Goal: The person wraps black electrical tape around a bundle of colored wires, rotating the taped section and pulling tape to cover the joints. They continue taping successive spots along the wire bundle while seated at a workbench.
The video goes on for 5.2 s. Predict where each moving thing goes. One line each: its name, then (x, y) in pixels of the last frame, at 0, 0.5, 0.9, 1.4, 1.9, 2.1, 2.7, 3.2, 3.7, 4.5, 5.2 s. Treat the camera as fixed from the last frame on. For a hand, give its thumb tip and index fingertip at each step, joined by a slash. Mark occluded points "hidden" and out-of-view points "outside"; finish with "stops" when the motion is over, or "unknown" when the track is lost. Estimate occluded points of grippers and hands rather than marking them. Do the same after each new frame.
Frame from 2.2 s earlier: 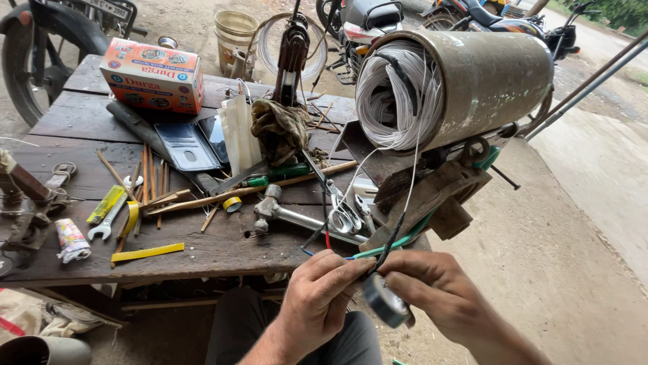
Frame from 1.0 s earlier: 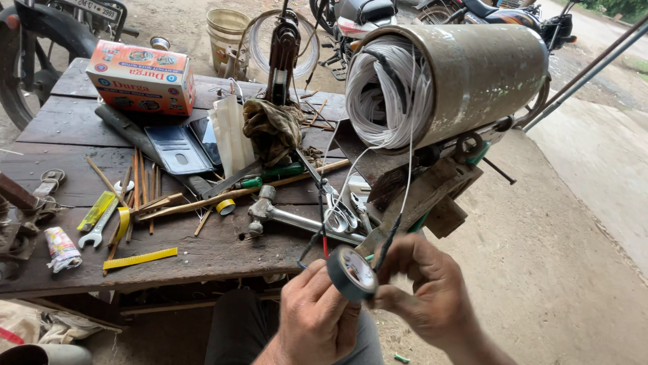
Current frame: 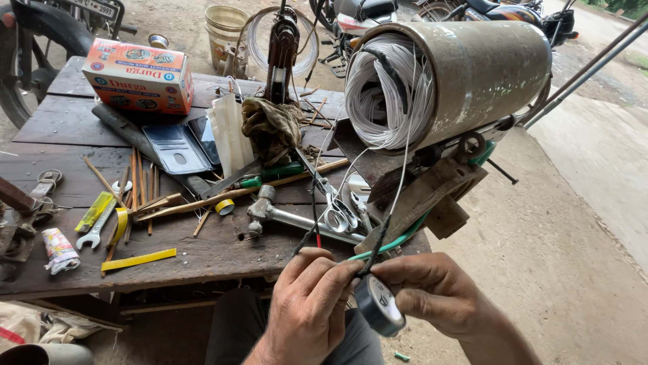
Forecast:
black electrical tape roll: (380, 305) (332, 254) (351, 236) (372, 276) (375, 268) (376, 264) (352, 260) (377, 257) (378, 264) (390, 256) (353, 224)
bundle of colored wires: (364, 267) (355, 241) (357, 244) (354, 245) (357, 252) (361, 250) (372, 235) (364, 243) (371, 229) (377, 239) (382, 233)
left hand: (350, 282)/(357, 260) (345, 263)/(348, 259) (351, 259)/(349, 251) (347, 257)/(348, 237) (349, 259)/(347, 246) (351, 268)/(350, 253) (353, 268)/(359, 245) (355, 256)/(357, 251) (355, 248)/(359, 223) (372, 255)/(370, 243) (363, 257)/(366, 239)
right hand: (403, 297)/(373, 276) (366, 264)/(361, 253) (345, 231)/(330, 223) (381, 250)/(362, 249) (352, 232)/(338, 228) (376, 255)/(359, 236) (380, 273)/(366, 249) (376, 246)/(357, 227) (408, 252)/(375, 252) (391, 246)/(373, 230) (359, 231)/(364, 205)

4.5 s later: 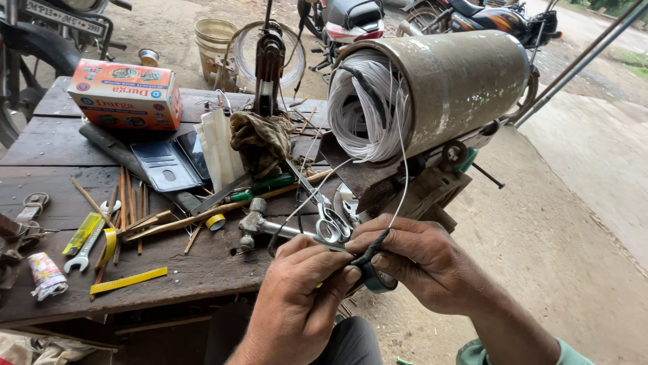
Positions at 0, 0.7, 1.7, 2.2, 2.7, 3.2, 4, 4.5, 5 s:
black electrical tape roll: (379, 275) (339, 241) (352, 264) (367, 260) (384, 272) (344, 217) (386, 257) (342, 211) (367, 251)
bundle of colored wires: (364, 257) (370, 250) (366, 241) (355, 242) (361, 245) (355, 258) (360, 235) (356, 258) (349, 231)
left hand: (359, 276)/(357, 262) (351, 277)/(352, 258) (350, 272)/(351, 250) (343, 258)/(339, 243) (346, 253)/(350, 232) (346, 268)/(343, 242) (350, 241)/(350, 224) (350, 255)/(346, 247) (340, 246)/(343, 245)
right hand: (380, 264)/(360, 246) (345, 249)/(351, 218) (378, 272)/(362, 254) (365, 252)/(348, 231) (386, 243)/(369, 240) (359, 232)/(363, 200) (390, 231)/(367, 227) (346, 218)/(347, 193) (371, 238)/(356, 219)

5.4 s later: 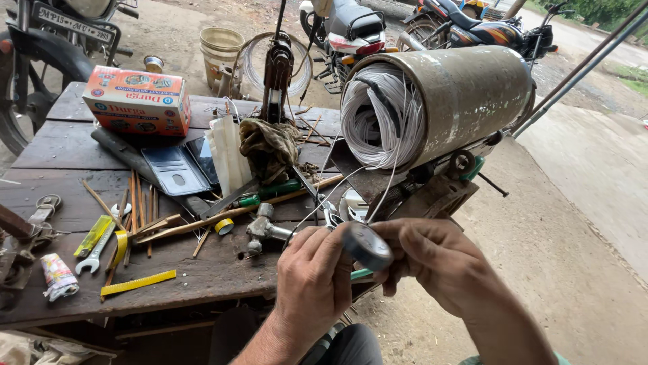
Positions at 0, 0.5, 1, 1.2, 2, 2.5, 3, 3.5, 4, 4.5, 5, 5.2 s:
black electrical tape roll: (367, 246) (375, 240) (390, 258) (395, 249) (379, 246) (368, 241) (370, 223) (390, 238) (358, 211) (349, 214) (362, 197) (379, 209)
bundle of colored wires: (359, 231) (360, 235) (371, 238) (372, 227) (362, 228) (361, 222) (359, 229) (361, 216) (366, 235) (359, 248) (342, 246) (349, 241)
left hand: (352, 243)/(351, 222) (360, 245)/(358, 237) (361, 243)/(362, 233) (353, 242)/(359, 218) (357, 242)/(354, 251) (355, 237)/(353, 226) (359, 236)/(359, 231) (353, 223)/(353, 209) (357, 237)/(356, 226) (358, 240)/(365, 218) (394, 290)/(381, 229) (386, 262)/(342, 204)
right hand: (414, 240)/(375, 242) (375, 211)/(346, 219) (391, 248)/(379, 231) (398, 226)/(371, 225) (379, 234)/(361, 218) (400, 235)/(369, 214) (374, 187)/(344, 198) (395, 205)/(373, 208) (372, 210)/(387, 245) (376, 245)/(351, 206) (377, 213)/(367, 178) (376, 206)/(382, 182)

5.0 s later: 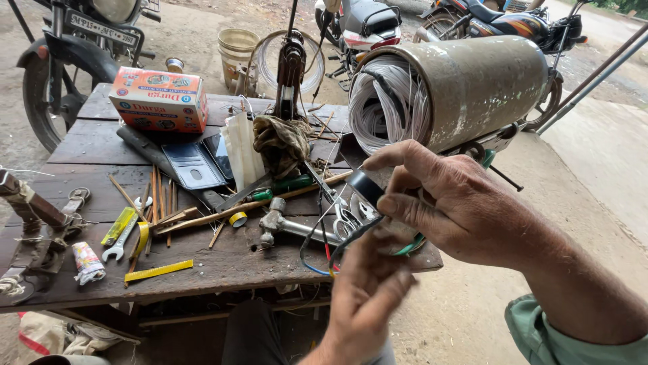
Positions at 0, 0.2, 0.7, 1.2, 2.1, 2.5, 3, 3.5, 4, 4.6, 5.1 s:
black electrical tape roll: (368, 190) (385, 202) (401, 233) (390, 232) (396, 225) (369, 213) (392, 223) (402, 235) (366, 220) (372, 206) (391, 248)
bundle of colored wires: (349, 239) (355, 233) (360, 217) (354, 218) (357, 215) (338, 226) (356, 235) (358, 225) (338, 231) (358, 236) (355, 235)
left hand: (401, 284)/(388, 224) (392, 255)/(349, 198) (391, 235)/(379, 191) (363, 235)/(355, 183) (383, 225)/(379, 198) (357, 216)/(382, 232) (394, 244)/(366, 188) (394, 228)/(399, 218) (360, 221)/(377, 241) (386, 254)/(356, 192) (382, 239)/(386, 230)
right hand: (383, 206)/(373, 171) (381, 199)/(388, 176) (396, 205)/(391, 194) (409, 207)/(391, 193) (404, 207)/(387, 194) (393, 222)/(384, 202) (379, 213)/(399, 201) (399, 212)/(390, 202) (389, 225)/(387, 206) (375, 217)/(405, 213) (399, 228)/(382, 216)

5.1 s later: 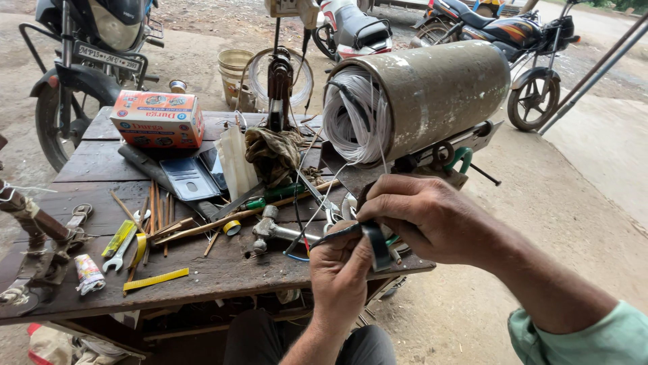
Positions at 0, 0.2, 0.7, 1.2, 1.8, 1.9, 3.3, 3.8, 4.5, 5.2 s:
black electrical tape roll: (376, 246) (348, 245) (356, 196) (382, 238) (350, 230) (349, 214) (367, 210) (372, 271) (394, 251) (366, 220)
bundle of colored wires: (339, 234) (322, 239) (342, 230) (348, 228) (320, 234) (324, 236) (352, 240) (352, 248) (359, 251) (353, 253)
left hand: (367, 238)/(371, 229) (351, 244)/(360, 251) (376, 263)/(328, 196) (378, 238)/(370, 207) (342, 231)/(364, 248) (344, 237)/(360, 217) (381, 271)/(348, 197) (368, 258)/(384, 262) (387, 269)/(378, 218) (363, 268)/(356, 213)
right hand: (378, 225)/(360, 215) (369, 229)/(354, 218) (367, 219)/(385, 214) (380, 228)/(366, 215) (376, 235)/(369, 214) (371, 227)/(375, 211) (374, 224)/(395, 222) (390, 243)/(375, 232) (382, 242)/(392, 226) (376, 244)/(397, 237)

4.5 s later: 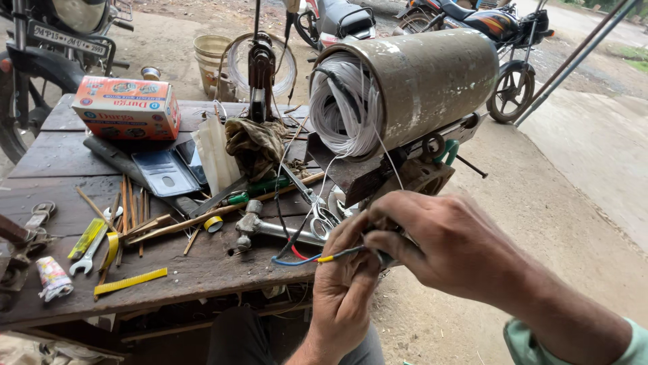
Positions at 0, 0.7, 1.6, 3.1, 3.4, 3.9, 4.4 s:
black electrical tape roll: (381, 251) (352, 221) (353, 245) hidden (326, 300) (330, 239) (352, 307)
bundle of colored wires: (345, 252) (339, 255) (324, 257) (348, 267) (340, 270) (340, 268) (340, 275)
left hand: (374, 270)/(364, 217) (350, 271)/(341, 213) (335, 256)/(365, 244) (360, 289)/(348, 246) (320, 283)/(329, 256) (313, 246)/(319, 220) (343, 292)/(347, 266)
right hand: (369, 243)/(379, 226) (362, 245)/(384, 238) (369, 257)/(379, 235) (380, 272)/(375, 243) (380, 278)/(364, 262) (357, 263)/(381, 260) (376, 277)/(372, 264)

